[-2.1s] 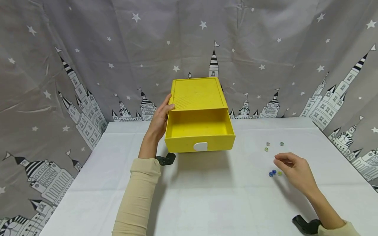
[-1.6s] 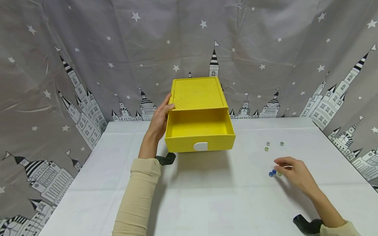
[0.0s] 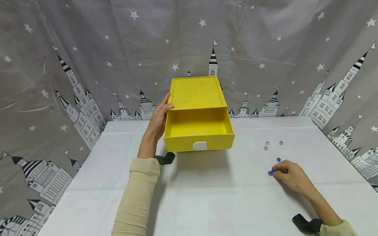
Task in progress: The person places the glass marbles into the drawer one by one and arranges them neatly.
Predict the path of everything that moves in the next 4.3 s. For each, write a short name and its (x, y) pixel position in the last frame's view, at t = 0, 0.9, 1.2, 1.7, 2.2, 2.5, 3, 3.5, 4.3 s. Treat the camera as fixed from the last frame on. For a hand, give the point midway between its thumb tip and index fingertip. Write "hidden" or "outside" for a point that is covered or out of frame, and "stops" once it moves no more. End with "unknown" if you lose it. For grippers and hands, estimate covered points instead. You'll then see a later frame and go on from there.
blue glass marble: (273, 170) (273, 170) (274, 169) (276, 163) (279, 159) (281, 152) (282, 150) (280, 147) (267, 143)
right hand: (265, 172) (266, 172) (266, 170) (267, 163) (270, 158) (272, 153) (272, 151) (270, 149) (259, 144)

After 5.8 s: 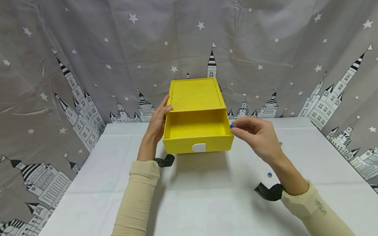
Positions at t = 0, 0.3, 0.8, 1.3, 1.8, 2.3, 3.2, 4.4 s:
blue glass marble: (232, 127) (227, 125) (224, 124) hidden hidden hidden hidden hidden
right hand: (225, 127) (220, 127) (217, 125) (220, 125) (221, 127) (226, 129) (247, 146) (267, 153)

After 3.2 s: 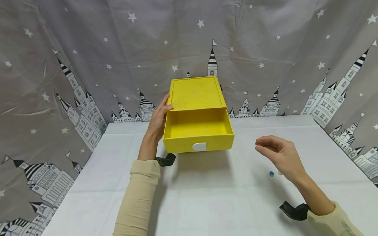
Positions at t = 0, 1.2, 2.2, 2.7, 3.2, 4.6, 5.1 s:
right hand: (248, 145) (268, 152) (272, 154) (272, 158) (273, 159) (272, 160) (274, 154)

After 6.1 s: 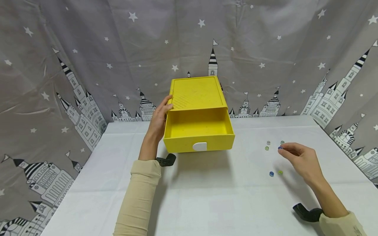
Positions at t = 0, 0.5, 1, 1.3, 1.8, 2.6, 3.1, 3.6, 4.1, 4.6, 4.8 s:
blue glass marble: (280, 148) (273, 147) (255, 141) (248, 137) (234, 125) (221, 121) hidden hidden hidden hidden hidden
right hand: (272, 148) (264, 147) (248, 142) (240, 137) (229, 126) (214, 122) (214, 122) (215, 123) (219, 124) (232, 126) (237, 128)

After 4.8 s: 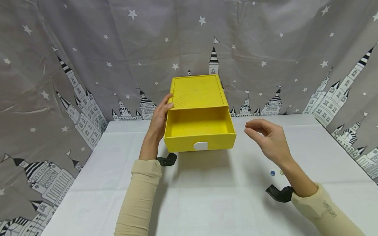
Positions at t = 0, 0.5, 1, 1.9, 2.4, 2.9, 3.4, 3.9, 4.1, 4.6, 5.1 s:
right hand: (238, 127) (256, 130) (269, 131) (276, 133) (276, 136) (277, 140) (276, 142) (276, 143) unknown

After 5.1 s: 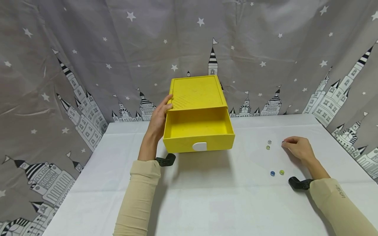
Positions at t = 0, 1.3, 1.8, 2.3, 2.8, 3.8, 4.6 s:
clear greenish glass marble: (283, 142) (286, 131) (288, 128) (276, 129) (254, 128) (227, 124) hidden
right hand: (276, 143) (278, 131) (280, 129) (269, 129) (247, 128) (220, 125) (219, 126)

